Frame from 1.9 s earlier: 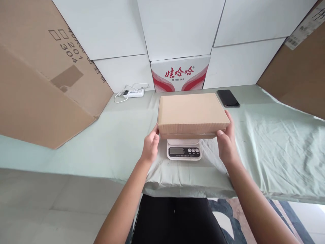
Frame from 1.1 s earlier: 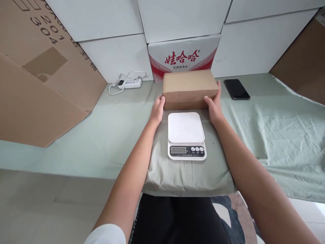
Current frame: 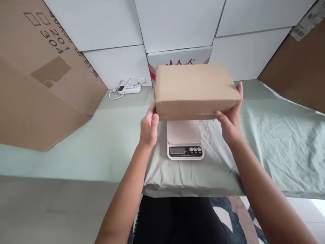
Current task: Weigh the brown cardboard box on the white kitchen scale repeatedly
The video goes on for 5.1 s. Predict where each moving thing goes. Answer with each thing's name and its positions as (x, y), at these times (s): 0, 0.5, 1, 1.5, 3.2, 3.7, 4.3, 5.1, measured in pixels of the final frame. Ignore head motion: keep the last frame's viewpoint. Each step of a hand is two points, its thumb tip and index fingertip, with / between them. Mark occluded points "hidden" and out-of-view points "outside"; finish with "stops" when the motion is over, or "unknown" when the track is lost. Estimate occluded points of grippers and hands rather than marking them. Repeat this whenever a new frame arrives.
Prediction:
brown cardboard box: (195, 92) (195, 113) (198, 87) (186, 94) (185, 95) (190, 99) (191, 115) (189, 94)
left hand: (157, 111)/(160, 98) (159, 132)/(163, 118) (152, 106)/(159, 92) (154, 98)/(163, 96) unknown
right hand: (215, 111)/(235, 79) (221, 128)/(230, 105) (222, 106)/(240, 75) (202, 101)/(210, 85) (199, 102)/(208, 87) (209, 121)/(229, 91) (215, 130)/(228, 107) (207, 101)/(213, 87)

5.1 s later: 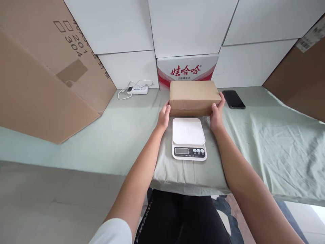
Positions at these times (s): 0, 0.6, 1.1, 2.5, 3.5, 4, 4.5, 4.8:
brown cardboard box: (194, 98) (192, 99) (192, 99) (198, 117) (199, 117) (197, 110) (191, 93) (191, 98)
left hand: (168, 103)/(172, 100) (169, 103)/(172, 101) (168, 103)/(171, 100) (165, 132)/(165, 117) (165, 130)/(171, 120) (156, 121)/(168, 112) (159, 101)/(170, 100) (162, 101)/(171, 101)
right hand: (212, 106)/(218, 92) (210, 103)/(212, 93) (210, 102)/(213, 94) (224, 132)/(232, 111) (232, 129)/(229, 110) (228, 124)/(226, 104) (207, 107)/(213, 89) (206, 105)/(211, 90)

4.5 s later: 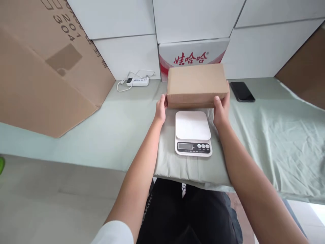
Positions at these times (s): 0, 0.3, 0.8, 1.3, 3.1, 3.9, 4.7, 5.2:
brown cardboard box: (197, 86) (196, 92) (197, 92) (196, 92) (207, 112) (211, 74) (199, 95) (199, 94)
right hand: (214, 102)/(221, 82) (212, 99)/(219, 82) (216, 96)/(222, 84) (225, 93)/(217, 84) (237, 125)/(244, 107) (242, 89)/(247, 69) (222, 100)/(225, 89) (222, 99)/(221, 91)

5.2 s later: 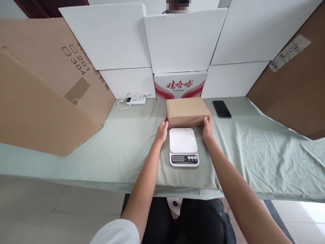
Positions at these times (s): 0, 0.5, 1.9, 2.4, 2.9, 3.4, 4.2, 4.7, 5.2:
brown cardboard box: (188, 113) (188, 112) (187, 112) (188, 111) (188, 110) (189, 110) (191, 131) (187, 107) (183, 112)
left hand: (168, 120)/(168, 116) (168, 120)/(168, 116) (168, 118)/(166, 114) (169, 118)/(170, 114) (165, 116)/(163, 114) (168, 116)/(171, 110) (160, 147)/(164, 132) (160, 121)/(167, 114) (164, 118)/(167, 113)
right hand: (205, 117)/(205, 109) (205, 118)/(206, 110) (205, 117)/(202, 110) (206, 115)/(203, 107) (204, 116)/(204, 107) (203, 117)/(207, 106) (210, 145)/(221, 128) (204, 122)/(212, 104) (197, 119)/(203, 105)

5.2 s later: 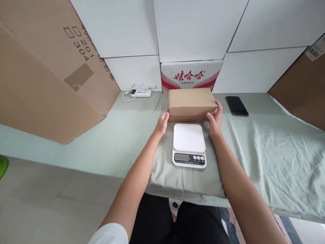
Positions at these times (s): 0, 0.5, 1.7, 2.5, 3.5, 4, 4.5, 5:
brown cardboard box: (191, 105) (193, 104) (202, 114) (202, 123) (195, 105) (195, 105) (194, 104) (206, 117)
left hand: (168, 110)/(172, 107) (168, 110)/(172, 107) (165, 135)/(170, 117) (164, 143)/(171, 124) unknown
right hand: (206, 114)/(215, 99) (205, 113)/(216, 99) (215, 134)/(239, 111) (223, 141)/(236, 122) (207, 114)/(212, 103) (208, 112)/(215, 102) (208, 111)/(215, 100) (225, 136)/(241, 113)

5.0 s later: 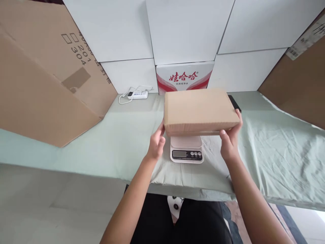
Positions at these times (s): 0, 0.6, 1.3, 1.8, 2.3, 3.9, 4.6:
brown cardboard box: (200, 113) (196, 121) (191, 103) (190, 104) (190, 103) (195, 119) (192, 103)
left hand: (163, 135)/(168, 117) (159, 137)/(164, 122) (164, 108)/(169, 106) (166, 109)/(170, 107) unknown
right hand: (218, 129)/(233, 108) (222, 136)/(232, 118) (204, 110)/(212, 96) (201, 110)/(210, 99) (202, 108)/(208, 100) unknown

